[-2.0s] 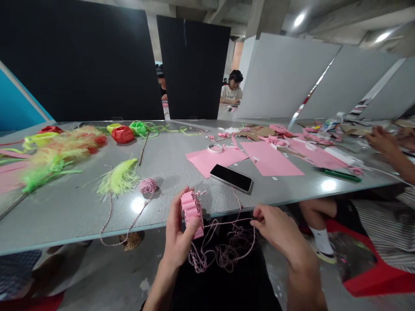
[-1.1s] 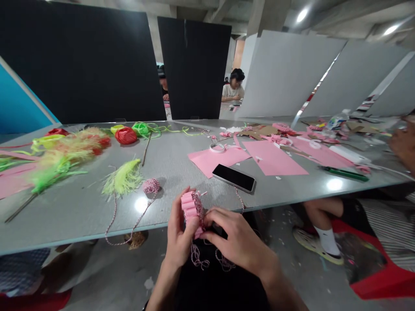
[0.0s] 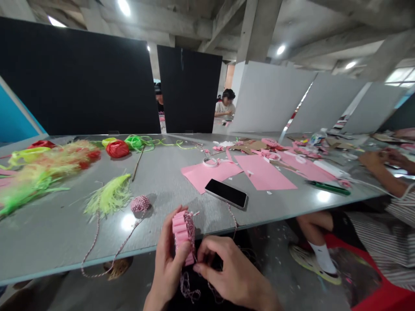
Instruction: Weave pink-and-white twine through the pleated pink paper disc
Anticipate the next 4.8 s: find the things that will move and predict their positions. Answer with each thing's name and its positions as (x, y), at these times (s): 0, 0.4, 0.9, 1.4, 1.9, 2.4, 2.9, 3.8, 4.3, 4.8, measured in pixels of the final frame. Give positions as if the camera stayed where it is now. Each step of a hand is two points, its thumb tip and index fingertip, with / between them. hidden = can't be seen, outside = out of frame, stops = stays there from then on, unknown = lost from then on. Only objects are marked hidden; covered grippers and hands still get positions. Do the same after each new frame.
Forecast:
loose length of pink-and-white twine: (214, 281) (228, 266) (240, 252) (224, 272) (222, 282) (222, 273) (220, 276) (228, 265) (223, 274) (219, 279)
right hand: (193, 267)/(195, 267) (255, 262)/(254, 259) (197, 259)/(189, 254) (240, 233)/(238, 226) (198, 250)/(193, 252) (228, 237)/(228, 234) (228, 234)/(230, 236) (274, 241)/(278, 246) (211, 249)/(213, 255) (197, 255)/(198, 251)

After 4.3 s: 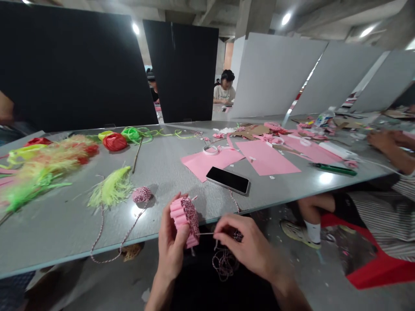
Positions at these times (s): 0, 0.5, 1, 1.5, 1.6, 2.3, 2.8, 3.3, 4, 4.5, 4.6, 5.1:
pleated pink paper disc: (185, 221) (185, 220) (184, 220) (176, 220) (173, 219) (159, 221) (158, 221) (156, 222) (172, 210) (172, 206) (178, 209) (179, 213)
loose length of pink-and-white twine: (224, 257) (220, 262) (220, 259) (221, 257) (223, 256) (219, 261) (230, 250) (227, 253) (209, 263) (212, 262) (213, 262) (227, 257)
left hand: (183, 218)/(178, 196) (185, 218)/(181, 196) (183, 217)/(178, 197) (169, 215)/(168, 197) (164, 213)/(165, 197) (136, 225)/(142, 198) (143, 214)/(144, 196) (136, 218)/(138, 202) (143, 217)/(138, 202) (143, 217)/(141, 205) (146, 216)/(145, 205) (148, 218)/(147, 208)
right hand: (213, 234)/(214, 240) (198, 240)/(199, 237) (210, 239)/(210, 233) (227, 243)/(227, 248) (240, 259)/(241, 263) (201, 246)/(200, 236) (229, 191)/(231, 189) (224, 191)/(224, 194) (190, 244)/(188, 231) unknown

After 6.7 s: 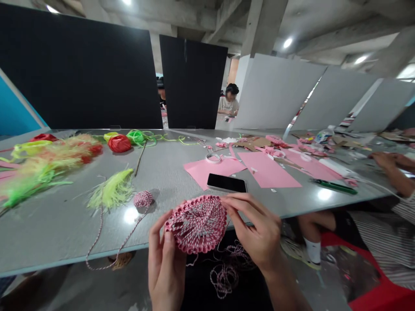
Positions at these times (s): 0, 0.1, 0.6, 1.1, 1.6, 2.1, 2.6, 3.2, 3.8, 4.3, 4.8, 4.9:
pleated pink paper disc: (197, 225) (198, 224) (199, 228) (197, 227) (197, 230) (198, 244) (199, 223) (193, 215) (186, 221) (191, 219) stops
loose length of pink-and-white twine: (228, 270) (230, 270) (236, 269) (232, 269) (229, 272) (236, 268) (228, 267) (228, 264) (229, 263) (230, 259) (228, 259) (227, 258)
left hand: (169, 229)/(168, 214) (170, 230)/(168, 214) (164, 228)/(164, 216) (166, 233)/(164, 218) (167, 233)/(168, 218) (161, 226)/(165, 214) (178, 210)/(178, 196) (195, 227)/(189, 212) (193, 238)/(188, 220) (198, 236)/(193, 218) (203, 238)/(197, 219) (202, 237)/(195, 218)
right hand: (229, 203)/(220, 203) (231, 204)/(221, 203) (246, 215)/(235, 210) (241, 216)/(225, 210) (225, 210)/(210, 201) (230, 222)/(215, 216) (216, 215)/(217, 211) (239, 197)/(238, 198) (225, 196)/(224, 191) (240, 211)/(237, 213) (218, 215)/(215, 220) (230, 210)/(227, 213)

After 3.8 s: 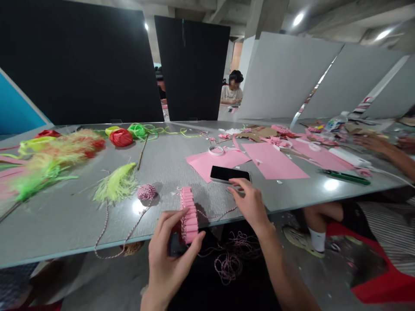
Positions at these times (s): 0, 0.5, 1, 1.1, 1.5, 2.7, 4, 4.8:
pleated pink paper disc: (189, 214) (194, 212) (198, 213) (197, 212) (196, 212) (197, 214) stops
loose length of pink-and-white twine: (233, 255) (235, 250) (232, 252) (231, 250) (232, 246) (233, 242) (232, 242) (232, 236)
left hand: (197, 231)/(191, 213) (201, 229)/(195, 211) (206, 231)/(200, 213) (205, 230)/(198, 212) (204, 231)/(196, 212) (202, 235)/(194, 215) (211, 238)/(199, 208) (208, 240)/(203, 215)
right hand: (229, 189)/(228, 184) (245, 203)/(242, 206) (222, 209)/(218, 213) (234, 203)/(231, 206) (210, 213)/(206, 217) (233, 202)/(231, 201) (210, 216)/(206, 220) (210, 216)/(207, 222)

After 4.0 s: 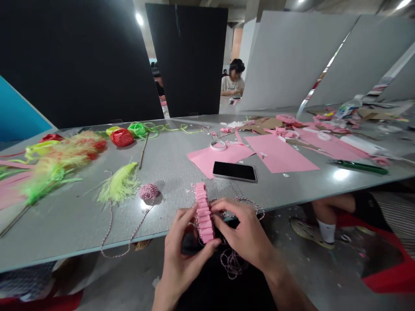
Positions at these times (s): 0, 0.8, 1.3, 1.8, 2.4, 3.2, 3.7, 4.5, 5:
loose length of pink-and-white twine: (235, 242) (235, 236) (232, 234) (231, 230) (236, 231) (231, 224) (230, 223) (231, 223) (233, 222)
left hand: (214, 238)/(200, 208) (210, 240)/(204, 214) (213, 239)/(204, 211) (212, 239)/(204, 212) (215, 241)/(208, 213) (211, 240)/(204, 213) (209, 239)/(202, 212) (210, 238)/(203, 214) (213, 240)/(206, 214)
right hand: (212, 214)/(208, 219) (212, 215)/(208, 221) (213, 215)/(209, 217) (226, 205)/(222, 202) (218, 213)/(213, 215) (243, 199)/(240, 201) (240, 200)/(236, 203) (240, 198)/(237, 193) (246, 195)/(243, 197)

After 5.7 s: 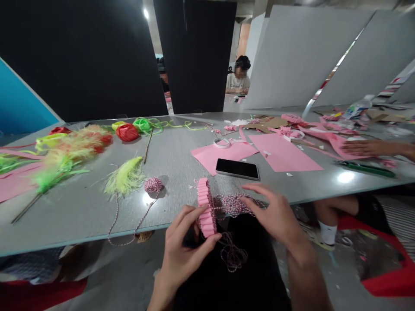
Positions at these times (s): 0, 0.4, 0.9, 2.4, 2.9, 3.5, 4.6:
loose length of pink-and-white twine: (234, 215) (236, 214) (237, 212) (234, 210) (234, 209) (230, 207) (245, 209)
right hand: (242, 197)/(239, 192) (250, 192)/(246, 193) (254, 196)/(248, 196) (240, 202)/(235, 205) (234, 205)/(231, 210) (235, 207)/(230, 212) (221, 214)/(217, 218)

